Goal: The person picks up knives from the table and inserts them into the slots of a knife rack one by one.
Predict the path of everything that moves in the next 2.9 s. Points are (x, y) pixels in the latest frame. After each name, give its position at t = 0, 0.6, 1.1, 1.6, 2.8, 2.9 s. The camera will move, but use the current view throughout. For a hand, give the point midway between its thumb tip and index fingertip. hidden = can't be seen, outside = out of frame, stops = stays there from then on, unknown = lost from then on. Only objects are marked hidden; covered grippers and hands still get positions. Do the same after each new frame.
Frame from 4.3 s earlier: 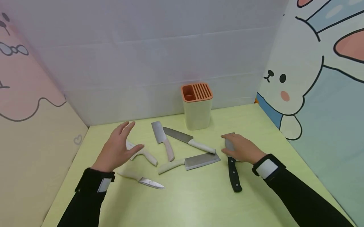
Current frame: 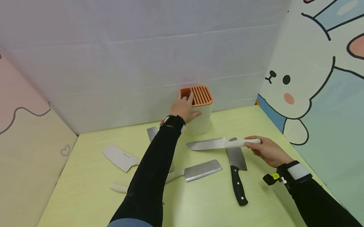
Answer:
white-handled chef's knife: (221, 144) (224, 141) (230, 142) (230, 143) (246, 134) (250, 130)
right hand: (244, 141) (248, 134) (247, 135) (246, 139) (260, 123) (263, 117)

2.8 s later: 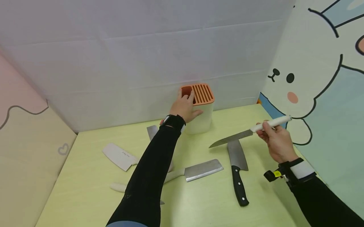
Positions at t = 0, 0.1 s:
right hand: (262, 122) (266, 116)

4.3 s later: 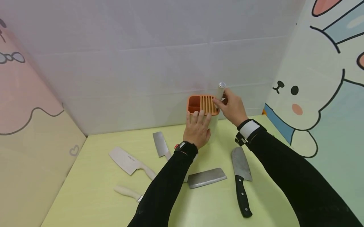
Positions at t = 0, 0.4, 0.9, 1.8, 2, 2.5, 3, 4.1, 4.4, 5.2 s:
cream knife rack with orange top: (204, 115) (204, 115) (204, 115) (204, 121) stops
small cleaver with pale pink handle: (163, 149) (163, 149) (163, 149) (163, 149) (163, 149) (163, 149) (166, 156) (166, 156) (167, 155) (160, 137)
left hand: (209, 121) (209, 121) (209, 122) (200, 120) (181, 119) (169, 157) (170, 157) (168, 155) (168, 153) (162, 134)
right hand: (215, 97) (215, 103) (213, 105) (210, 108) stops

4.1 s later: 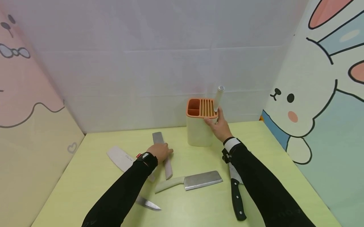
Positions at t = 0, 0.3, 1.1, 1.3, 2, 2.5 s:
small cleaver with pale pink handle: (163, 153) (164, 151) (159, 131) (156, 125) (168, 84) (178, 77)
left hand: (165, 154) (165, 152) (161, 132) (156, 121) (171, 82) (177, 70)

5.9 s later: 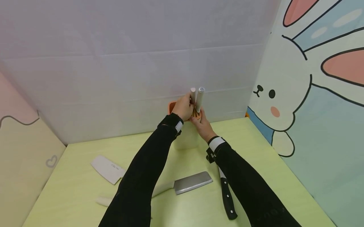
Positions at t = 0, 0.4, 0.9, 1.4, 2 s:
cream knife rack with orange top: (187, 130) (185, 130) (183, 132) (175, 131) (175, 139)
white-handled chef's knife: (200, 100) (198, 100) (197, 100) (190, 89) (181, 88)
small cleaver with pale pink handle: (193, 97) (192, 99) (190, 102) (183, 102) (176, 104)
left hand: (194, 101) (191, 103) (179, 130) (192, 137) (175, 135)
right hand: (194, 109) (193, 110) (194, 112) (189, 111) (182, 112)

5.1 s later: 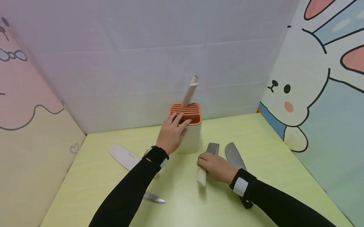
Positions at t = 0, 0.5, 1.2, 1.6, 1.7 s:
long cleaver with cream handle: (208, 161) (218, 143) (222, 126) (230, 112) (231, 107)
right hand: (200, 166) (210, 144) (221, 120) (231, 101) (235, 94)

